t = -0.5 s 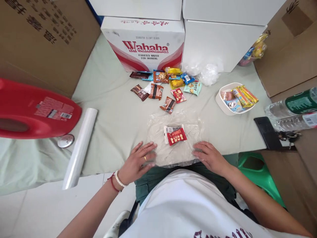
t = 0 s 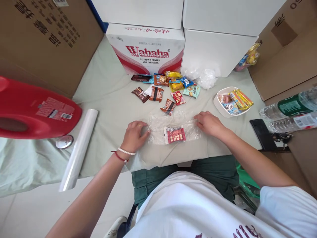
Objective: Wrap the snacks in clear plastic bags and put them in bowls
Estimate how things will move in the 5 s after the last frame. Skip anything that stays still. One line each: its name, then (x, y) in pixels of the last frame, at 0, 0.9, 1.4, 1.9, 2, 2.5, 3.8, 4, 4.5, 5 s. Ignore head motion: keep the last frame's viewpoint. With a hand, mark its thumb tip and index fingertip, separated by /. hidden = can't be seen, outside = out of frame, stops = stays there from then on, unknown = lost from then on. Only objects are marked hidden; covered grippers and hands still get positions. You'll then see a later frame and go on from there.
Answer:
red and white snack packet: (175, 136) (172, 134) (170, 135) (176, 133) (176, 133) (168, 131) (221, 99) (224, 103) stops
clear plastic wrap sheet: (174, 131) (169, 134) (171, 135) (179, 132) (180, 133) (166, 130) (221, 99) (224, 103) stops
crumpled clear plastic bag: (193, 72) (193, 72) (193, 72) (193, 72) (193, 72) (193, 72) (193, 72) (193, 72) (184, 72) (207, 104)
left hand: (147, 130)/(147, 128) (159, 136)/(162, 131) (161, 133)/(156, 130) (180, 142)/(182, 134) (177, 144)/(181, 135) (177, 148)/(181, 142) (154, 146)/(156, 143) (154, 146)/(155, 142) (153, 147)/(155, 143) (152, 148)/(153, 146)
right hand: (196, 122)/(193, 120) (179, 141)/(170, 141) (178, 142)/(167, 142) (190, 140)/(182, 139) (194, 135)/(192, 129) (169, 127)/(167, 127) (223, 97)/(217, 97) (226, 86)/(220, 86) (184, 70)/(183, 67) (216, 86)/(212, 89)

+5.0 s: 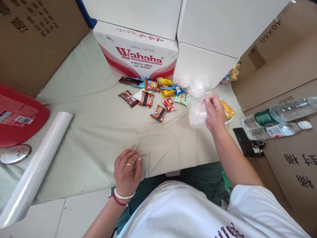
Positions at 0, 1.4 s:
crumpled clear plastic bag: (198, 114) (180, 157)
left hand: (140, 159)/(141, 156) (169, 145)/(164, 146)
right hand: (207, 97)/(203, 100) (194, 140)/(192, 141)

